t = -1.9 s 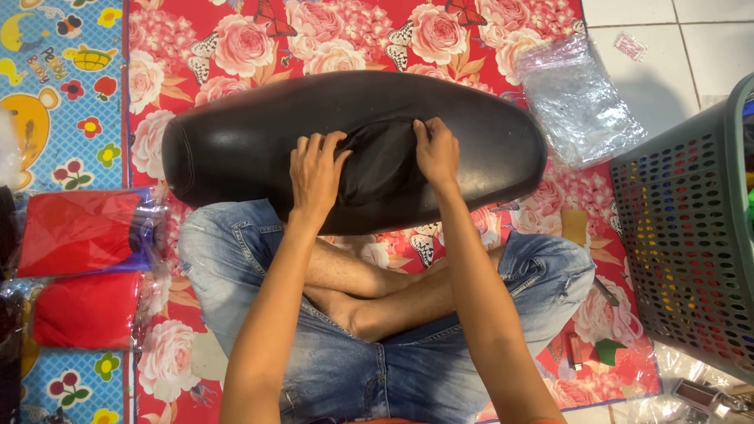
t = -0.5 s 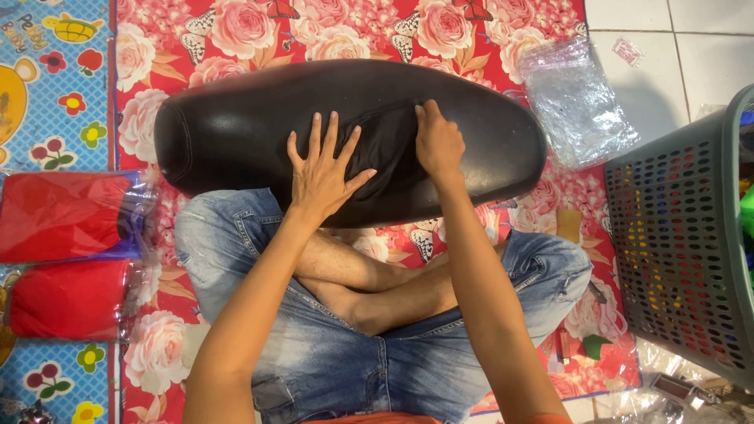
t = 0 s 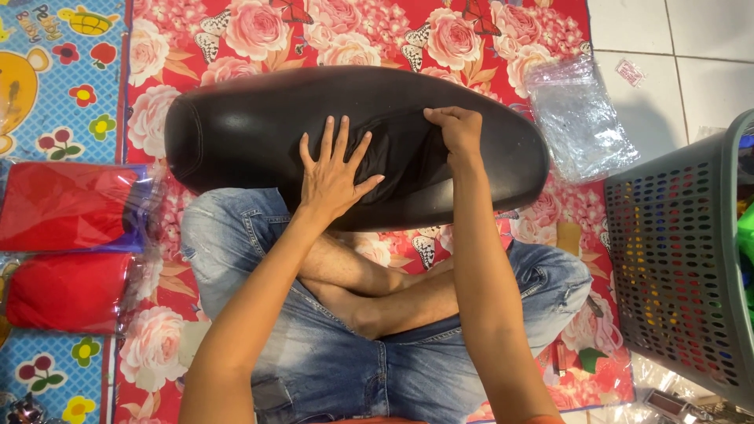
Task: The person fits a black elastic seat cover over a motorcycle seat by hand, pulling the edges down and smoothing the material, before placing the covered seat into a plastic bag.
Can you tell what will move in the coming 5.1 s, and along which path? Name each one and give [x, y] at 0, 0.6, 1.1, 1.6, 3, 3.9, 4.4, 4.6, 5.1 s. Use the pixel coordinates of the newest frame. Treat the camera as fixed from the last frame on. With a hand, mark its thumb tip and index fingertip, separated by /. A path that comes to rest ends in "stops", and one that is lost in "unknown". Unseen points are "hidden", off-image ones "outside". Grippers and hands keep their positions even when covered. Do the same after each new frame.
right hand: [425, 111]/[430, 115] [427, 152]/[431, 134] [395, 165]/[399, 129] [451, 138]/[454, 117] [448, 156]/[450, 153] [456, 151]/[462, 147] [443, 153]/[449, 149] [441, 154]/[443, 149] [443, 155]/[442, 147]

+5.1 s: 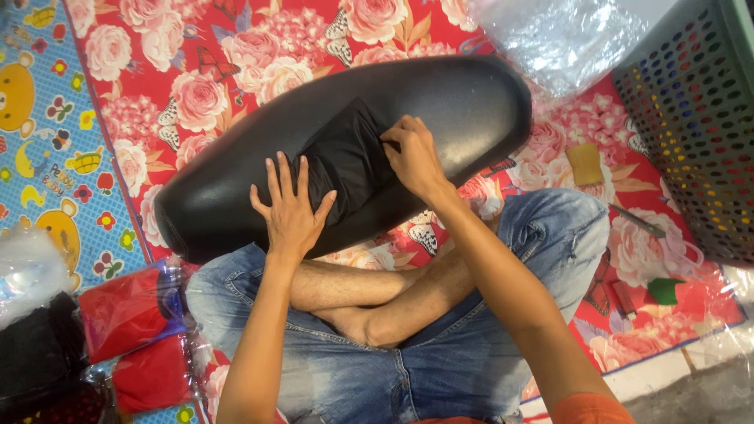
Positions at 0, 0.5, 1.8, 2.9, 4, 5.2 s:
black elastic fabric seat cover: [346, 159] [350, 162] [354, 170] [334, 172] [344, 160] [342, 145]
left hand: [333, 193]/[304, 160] [330, 196]/[299, 164] [327, 200]/[300, 163] [308, 196]/[289, 186] [383, 206]/[380, 194] [287, 143]/[266, 140]
right hand: [387, 146]/[383, 139] [386, 141]/[390, 132] [312, 201]/[296, 164] [342, 171]/[327, 138] [388, 179]/[376, 183] [391, 173]/[378, 168]

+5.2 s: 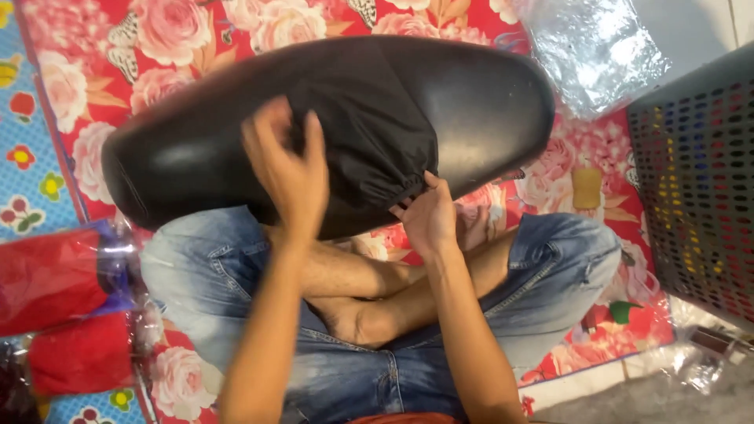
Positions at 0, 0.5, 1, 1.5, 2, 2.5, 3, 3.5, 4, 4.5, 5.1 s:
black elastic fabric seat cover: [365, 127] [354, 131] [356, 131] [348, 127] stops
clear plastic bag: [595, 49] [595, 49] [595, 49] [595, 49] [595, 49] [595, 49] [593, 74] [597, 80] [607, 77] [683, 19] [684, 34]
left hand: [320, 120]/[293, 110] [368, 185]/[356, 178] [364, 183]/[364, 179] [314, 187]/[353, 220] [308, 182]/[348, 215] [311, 181]/[343, 215] [315, 182]/[344, 215] [320, 189]/[318, 204] [569, 105]/[561, 92] [668, 13]/outside [656, 5]/outside
right hand: [426, 175]/[407, 164] [400, 186]/[386, 182] [402, 180]/[407, 181] [523, 121]/[536, 113] [557, 84]/[570, 86] [566, 79]/[571, 83] [594, 74]/[591, 83] [605, 70]/[608, 77] [625, 71]/[615, 78] [670, 41]/[652, 36] [714, 21]/[679, 4]

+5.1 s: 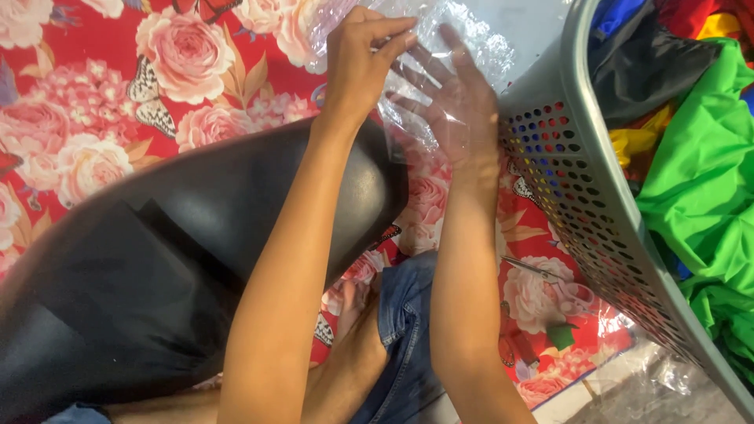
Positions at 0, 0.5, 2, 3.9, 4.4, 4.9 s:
clear plastic bag: [430, 80] [384, 168] [357, 119] [389, 105] [389, 111] [241, 334]
left hand: [416, 37]/[417, 18] [324, 84]/[341, 69] unknown
right hand: [461, 52]/[441, 27] [436, 146]/[420, 107] [382, 97]/[372, 67] [394, 92]/[382, 85] [423, 107]/[411, 99] [313, 237]/[311, 222]

